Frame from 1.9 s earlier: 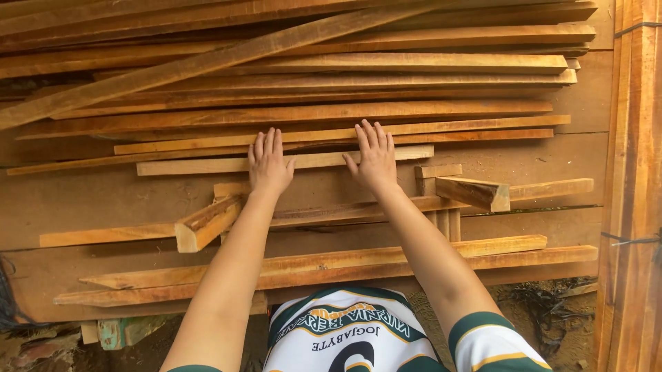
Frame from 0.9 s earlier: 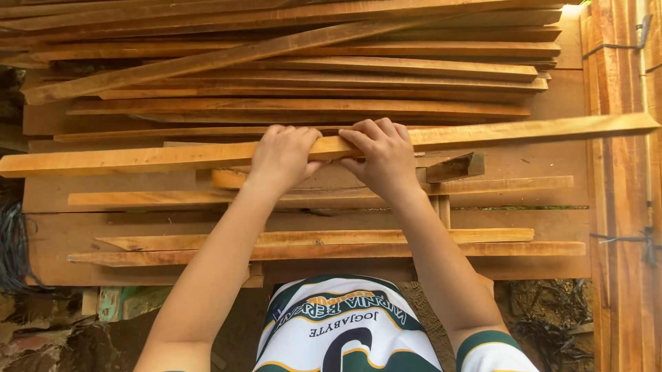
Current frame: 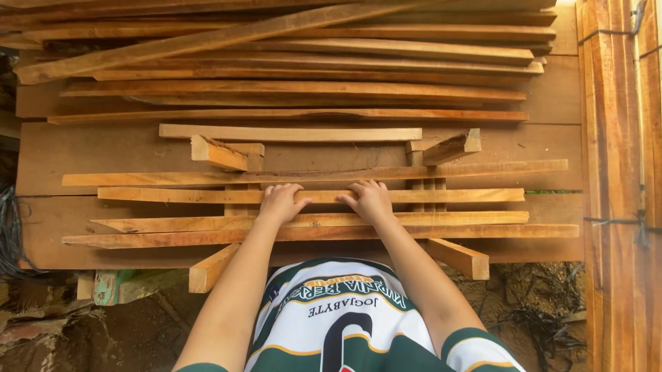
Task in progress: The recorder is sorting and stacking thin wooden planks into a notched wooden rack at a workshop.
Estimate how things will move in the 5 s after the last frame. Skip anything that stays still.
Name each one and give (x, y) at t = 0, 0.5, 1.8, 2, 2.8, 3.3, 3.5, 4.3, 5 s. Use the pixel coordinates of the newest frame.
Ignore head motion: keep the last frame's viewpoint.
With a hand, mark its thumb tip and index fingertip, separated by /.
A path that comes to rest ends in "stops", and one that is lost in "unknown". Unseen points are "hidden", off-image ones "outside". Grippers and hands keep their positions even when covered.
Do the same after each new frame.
long reddish plank with a dark bark edge: (322, 234) (322, 234) (322, 234) (322, 234) (325, 233) (327, 226) (325, 226) (328, 187) (330, 184)
left hand: (307, 201)/(301, 190) (320, 231)/(300, 201) (299, 229)/(305, 200) (295, 225)/(305, 200) (292, 228)/(304, 212) (291, 225)/(300, 210) (290, 224)/(298, 211) (300, 194)/(297, 186) (281, 220)/(288, 198)
right hand: (339, 198)/(349, 190) (328, 208)/(345, 201) (330, 207)/(345, 199) (330, 207)/(342, 194) (350, 236)/(340, 212) (354, 224)/(345, 212) (352, 223)/(343, 210) (345, 193)/(347, 182) (360, 217)/(350, 198)

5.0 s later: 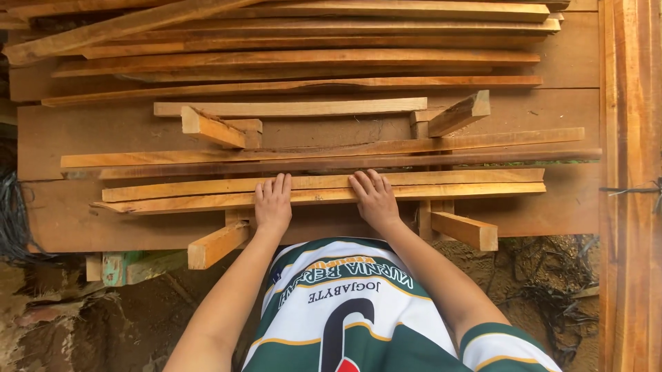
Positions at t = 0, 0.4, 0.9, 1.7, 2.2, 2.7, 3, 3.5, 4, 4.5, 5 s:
left hand: (281, 199)/(287, 177) (281, 201)/(286, 188) (291, 195)/(292, 175) (311, 216)/(294, 186) (313, 205)/(294, 185) (314, 204)/(293, 189) (314, 212)/(293, 194) (313, 216)/(294, 198) (313, 211)/(295, 186) stops
right hand: (361, 196)/(350, 176) (364, 198)/(363, 187) (349, 195)/(351, 175) (343, 195)/(365, 194) (344, 193)/(364, 187) (342, 191)/(364, 193) (339, 198)/(362, 193) (343, 204)/(364, 194) (346, 196)/(355, 186) (343, 198)/(360, 189) (347, 198)/(354, 182)

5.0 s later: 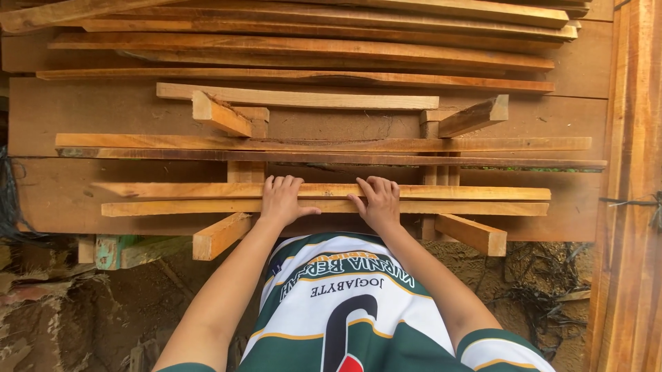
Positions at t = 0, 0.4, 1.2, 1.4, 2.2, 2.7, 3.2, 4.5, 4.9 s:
long reddish plank with a dark bark edge: (331, 158) (331, 158) (331, 173) (333, 176) (332, 175) (331, 176) (331, 173) (332, 175) (330, 179)
left hand: (319, 210)/(301, 182) (320, 210)/(301, 177) (319, 211)/(297, 165) (320, 209)/(298, 168) (315, 200)/(302, 166) (316, 198)/(300, 168) (325, 212)/(301, 164) (304, 216)/(302, 168) (307, 220)/(300, 171)
right hand: (350, 196)/(358, 180) (351, 191)/(359, 176) (355, 177)/(366, 165) (354, 177)/(371, 172) (350, 180)/(364, 167) (349, 183)/(360, 168) (349, 177)/(357, 165) (340, 178)/(351, 168) (333, 195)/(355, 179)

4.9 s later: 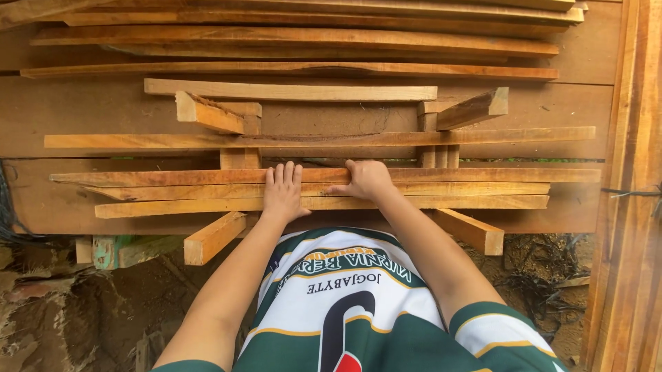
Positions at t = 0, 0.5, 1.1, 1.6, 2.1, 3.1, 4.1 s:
orange-brown tapered plank: (296, 35) (296, 35) (296, 35) (296, 35) (296, 35) (296, 35) (351, 45)
left hand: (305, 217)/(296, 167) (303, 213)/(294, 166) (304, 211)/(294, 162) (304, 212)/(296, 164) (304, 215)/(296, 164) (290, 77)/(274, 61) (300, 61)/(298, 35)
right hand: (329, 192)/(352, 175) (341, 213)/(341, 163) (339, 211)/(342, 163) (340, 212)/(340, 162) (330, 207)/(337, 161) (358, 68)/(368, 45) (356, 64)/(371, 43)

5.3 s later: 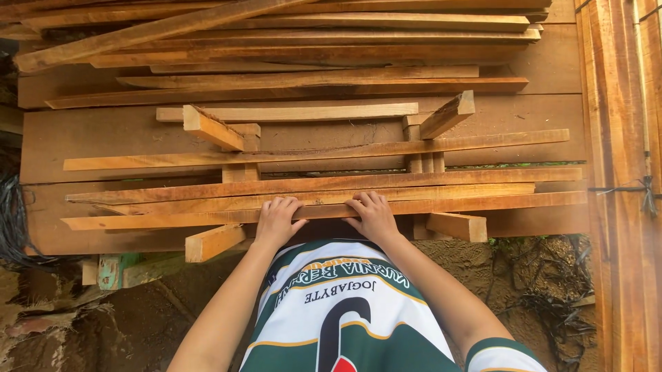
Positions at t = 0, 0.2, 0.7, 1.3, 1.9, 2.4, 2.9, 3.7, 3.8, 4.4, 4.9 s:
orange-brown tapered plank: (325, 212) (324, 214) (326, 211) (332, 210) (328, 212) (330, 211) (327, 211) (326, 203) stops
left hand: (304, 223)/(301, 206) (302, 225)/(302, 207) (304, 222)/(303, 207) (309, 221)/(305, 205) (310, 224)/(309, 206) (315, 222)/(311, 206) (323, 222)/(322, 203) (336, 213)/(323, 199) (337, 197)/(323, 197) outside outside
right hand: (347, 220)/(348, 203) (348, 220)/(348, 205) (346, 218)/(349, 202) (352, 219)/(355, 199) (343, 221)/(348, 204) (342, 221)/(344, 206) (336, 211)/(345, 199) (324, 181)/(341, 177) (322, 168)/(332, 165) outside outside

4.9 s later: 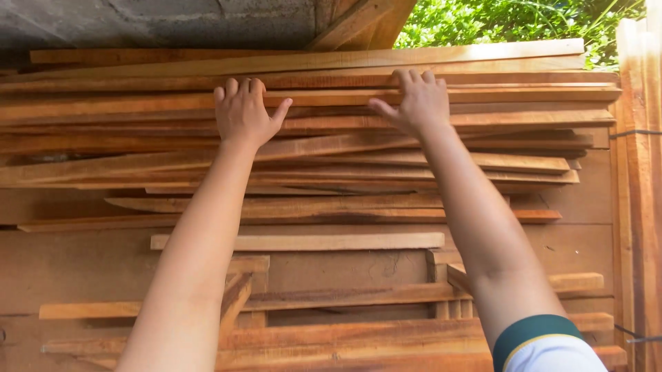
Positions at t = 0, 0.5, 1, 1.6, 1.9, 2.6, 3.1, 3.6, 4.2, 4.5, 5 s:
long pale wooden plank: hidden hidden (321, 86) (315, 95) (317, 100) (334, 190) (363, 310) (339, 354) (326, 341) (329, 339) (326, 335)
long pale plank with a dark notch: hidden hidden (318, 105) (318, 105) (317, 113) (334, 206) (323, 233) (310, 262) stops
long bowed orange plank: (316, 98) (318, 103) (316, 156) stops
left hand: (289, 98)/(258, 97) (297, 133)/(263, 106) (275, 88)/(262, 75) (289, 105)/(265, 88) (286, 120)/(262, 99) (308, 201)/(284, 192) (350, 323)/(288, 311) (319, 368)/(302, 345) (313, 352)/(302, 330) (315, 358)/(304, 328) (312, 349)/(302, 324)
right hand: (367, 100)/(397, 79) (362, 115)/(391, 98) (373, 87)/(387, 70) (355, 97)/(378, 80) (361, 118)/(390, 97) (397, 212)/(420, 183) (400, 322)/(420, 290) outside/(377, 345) (362, 343)/(366, 327) (360, 346)/(365, 328) (356, 346)/(362, 324)

